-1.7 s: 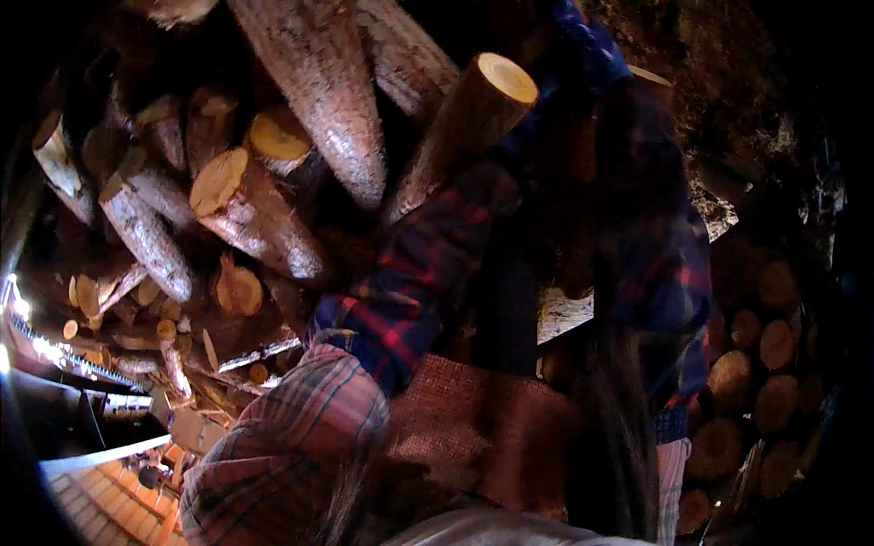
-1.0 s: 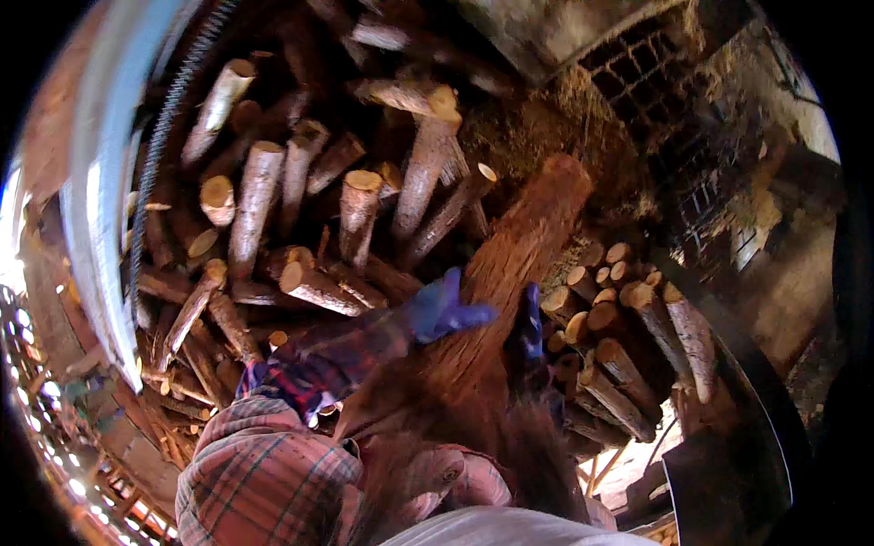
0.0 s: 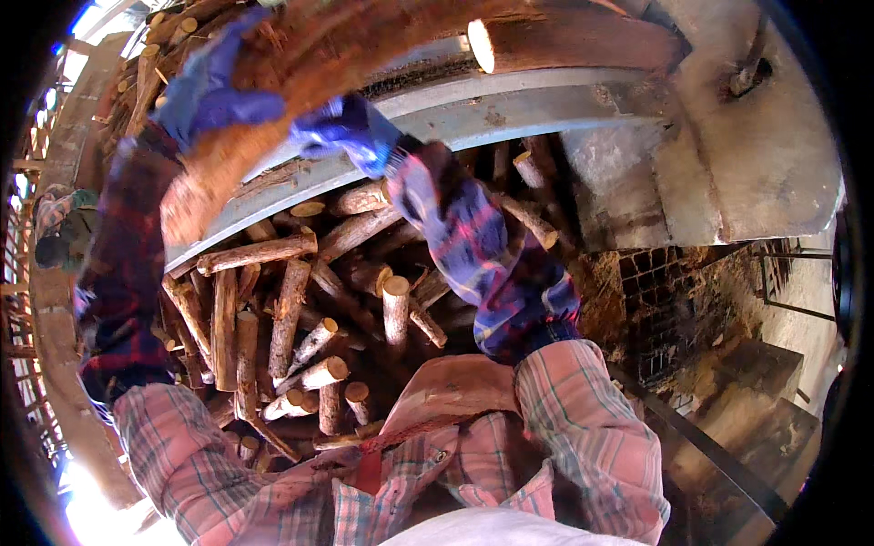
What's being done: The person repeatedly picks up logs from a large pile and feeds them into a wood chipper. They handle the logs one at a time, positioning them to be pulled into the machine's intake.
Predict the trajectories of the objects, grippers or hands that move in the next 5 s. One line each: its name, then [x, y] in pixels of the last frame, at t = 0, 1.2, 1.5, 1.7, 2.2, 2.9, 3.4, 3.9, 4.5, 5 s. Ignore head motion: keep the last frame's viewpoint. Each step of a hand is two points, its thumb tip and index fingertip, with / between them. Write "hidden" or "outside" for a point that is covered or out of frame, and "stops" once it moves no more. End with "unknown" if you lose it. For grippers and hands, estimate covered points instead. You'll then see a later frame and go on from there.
thick rough reddish log: [307, 75] hidden hidden hidden hidden [551, 59] hidden hidden hidden hidden
thick brown log: hidden [523, 352] [523, 352] [532, 359] [587, 319] [313, 118] [365, 74] [546, 28] stops
left hand: [271, 99]/[274, 9] [503, 346]/[499, 340] [514, 343]/[514, 349] [535, 346]/[533, 345] [573, 342]/[568, 310] [292, 159]/[280, 100] [390, 83]/[388, 36] [510, 283]/[504, 261] [446, 336]/[445, 339] [460, 339]/[461, 339]
right hand: [301, 127]/[292, 119] [541, 362]/[535, 363] [532, 366]/[527, 370] [542, 359]/[545, 362] [573, 349]/[579, 343] [305, 232]/[299, 179] [517, 348]/[514, 340] [516, 403]/[516, 396] [557, 347]/[553, 346] [581, 279]/[579, 281]

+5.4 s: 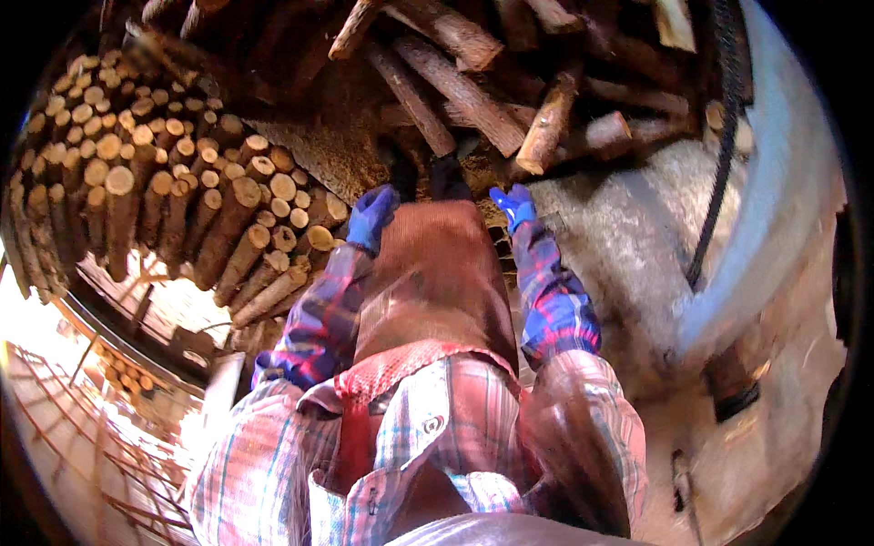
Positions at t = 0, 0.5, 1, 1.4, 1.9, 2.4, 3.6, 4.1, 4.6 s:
reddish-brown bark log: [462, 93] [435, 73] [387, 207] [436, 282] hidden hidden hidden [798, 296] [798, 296]
thick log with splintered end: [444, 27] [444, 27] [444, 27] [444, 27] [444, 27] [444, 27] [390, 89] [412, 192] hidden
left hand: [384, 192]/[387, 189] [362, 217]/[367, 213] [379, 190]/[400, 186] [228, 102]/[325, 17] [479, 167]/[460, 98] [298, 207]/[308, 204] [358, 164]/[371, 158] [391, 151]/[402, 141] [685, 153]/[666, 60]
right hand: [492, 191]/[505, 183] [476, 124]/[493, 85] [449, 231]/[449, 213] [452, 315]/[499, 159] unknown

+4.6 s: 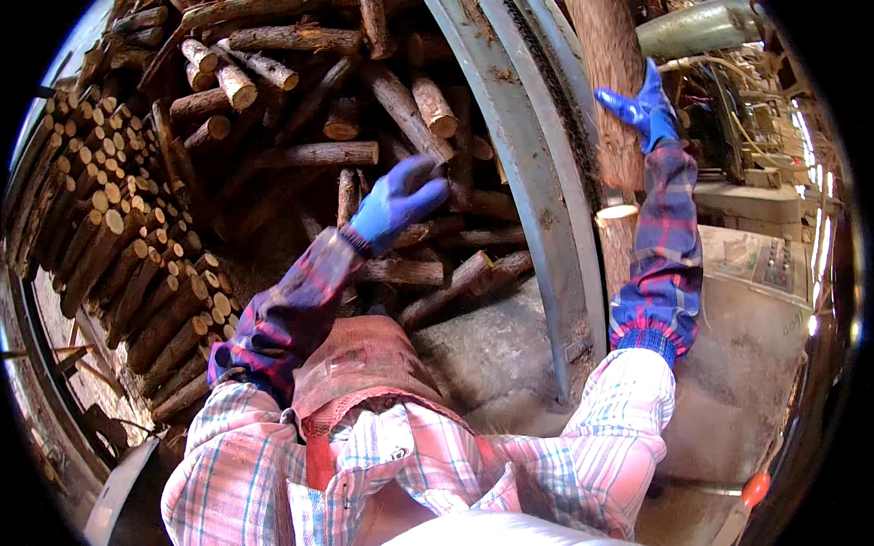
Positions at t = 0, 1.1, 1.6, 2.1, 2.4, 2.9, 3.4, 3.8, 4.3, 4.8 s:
thick log with splintered end: [612, 75] hidden hidden hidden [592, 240] [592, 240] [592, 240] [592, 240] hidden hidden
straight brown log: [316, 239] [316, 239] [311, 274] [348, 310] [331, 298] [585, 89] [596, 128] [620, 189] stops
left hand: [434, 186]/[432, 163] [345, 296]/[339, 300] [309, 280]/[324, 280] [317, 298]/[324, 304] [307, 267]/[331, 267] [464, 116]/[450, 87] [347, 255]/[338, 249] [327, 311]/[329, 312] [281, 343]/[283, 346] [291, 333]/[291, 334]
right hand: [595, 99]/[635, 65] [407, 290]/[411, 265] [408, 293]/[405, 267] [348, 307]/[347, 320] [336, 319]/[339, 311] [579, 103]/[603, 48] [579, 122]/[613, 91] [379, 324]/[384, 313] [480, 256]/[503, 255] [455, 288]/[465, 276]

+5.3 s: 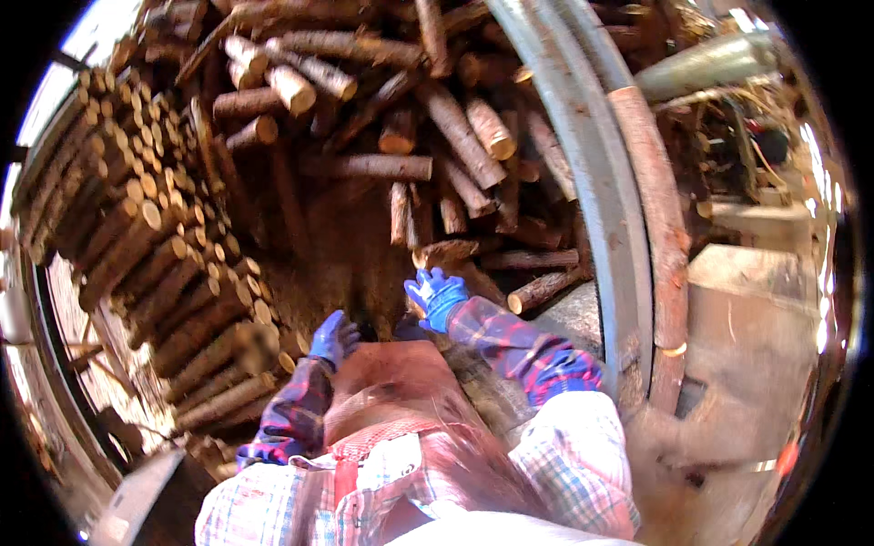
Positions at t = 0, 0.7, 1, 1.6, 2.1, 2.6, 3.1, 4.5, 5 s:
long grey-brown log: [426, 289] [615, 71] [642, 20] [598, 77] [597, 90] [597, 90] [597, 90] hidden hidden
smooth pale orange log: [289, 87] [289, 87] [289, 87] [289, 87] [289, 87] [281, 95] [272, 97] [577, 28] [544, 5]
left hand: [343, 310]/[352, 319] [625, 91]/[582, 26] [478, 123]/[436, 91] [295, 358]/[302, 363] [270, 209]/[272, 213] [293, 96]/[287, 104] [268, 123]/[293, 134] [285, 247]/[283, 252] [317, 139]/[323, 145]
right hand: [427, 318]/[418, 283] [585, 174]/[596, 110] [638, 78]/[659, 49] [618, 145]/[636, 108] [446, 228]/[468, 199] [424, 327]/[429, 323] [334, 143]/[313, 156] [583, 62]/[608, 41] [513, 67]/[520, 34]

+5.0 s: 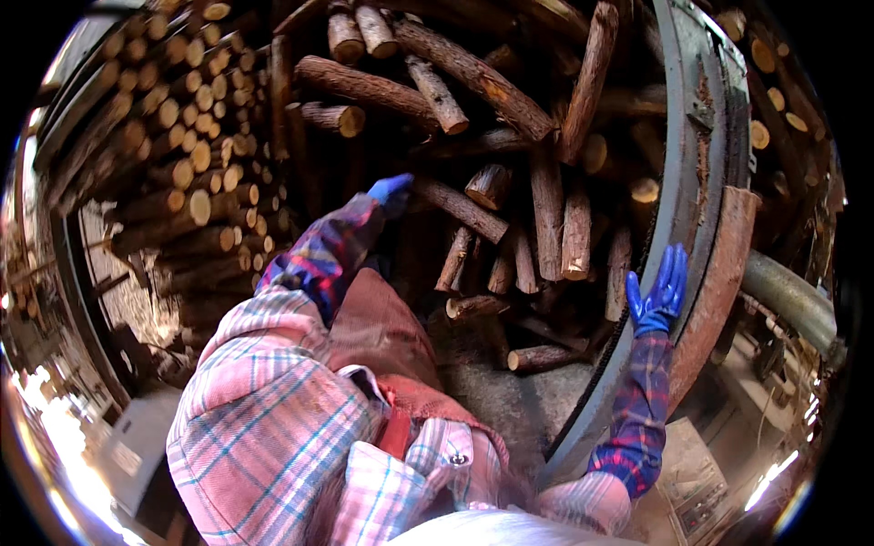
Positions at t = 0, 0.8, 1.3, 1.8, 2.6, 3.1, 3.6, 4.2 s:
long rough dark log: [475, 79] [470, 149] [664, 319] [754, 181] [717, 243] stops
slim knotty log: [434, 93] [434, 93] [434, 93] [434, 93] [434, 93] [406, 68] [432, 204] [536, 374]
left hand: [408, 176]/[411, 186] [457, 132]/[454, 114] [647, 307]/[657, 242] [365, 342]/[346, 313] [391, 175]/[388, 176] [439, 108]/[425, 110] [366, 243]/[411, 253] [522, 326]/[542, 286]
right hand: [635, 271]/[670, 248] [635, 261]/[664, 241] [577, 397]/[586, 311] [741, 263]/[778, 248] [624, 275]/[652, 250] [634, 285]/[655, 264] [498, 227]/[489, 209] [534, 400]/[572, 355]

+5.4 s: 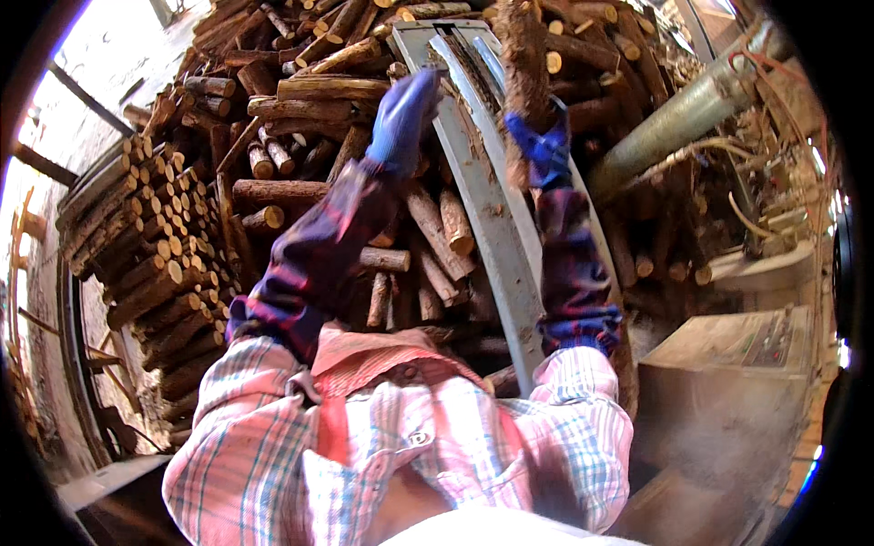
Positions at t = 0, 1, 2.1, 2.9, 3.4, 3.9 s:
slim knotty log: [524, 75] [533, 194] stops
thick red bark log: [283, 192] [283, 192] [285, 201] [324, 192] [503, 38] [514, 103]
left hand: [418, 76]/[434, 78] [269, 285]/[271, 295] [274, 204]/[282, 201] [315, 201]/[336, 206] [370, 140]/[372, 132] [290, 311]/[293, 316]
right hand: [504, 123]/[530, 101] [470, 175]/[494, 142] [302, 201]/[315, 193] [328, 235]/[350, 223] [501, 44]/[514, 26] [518, 96]/[542, 77]

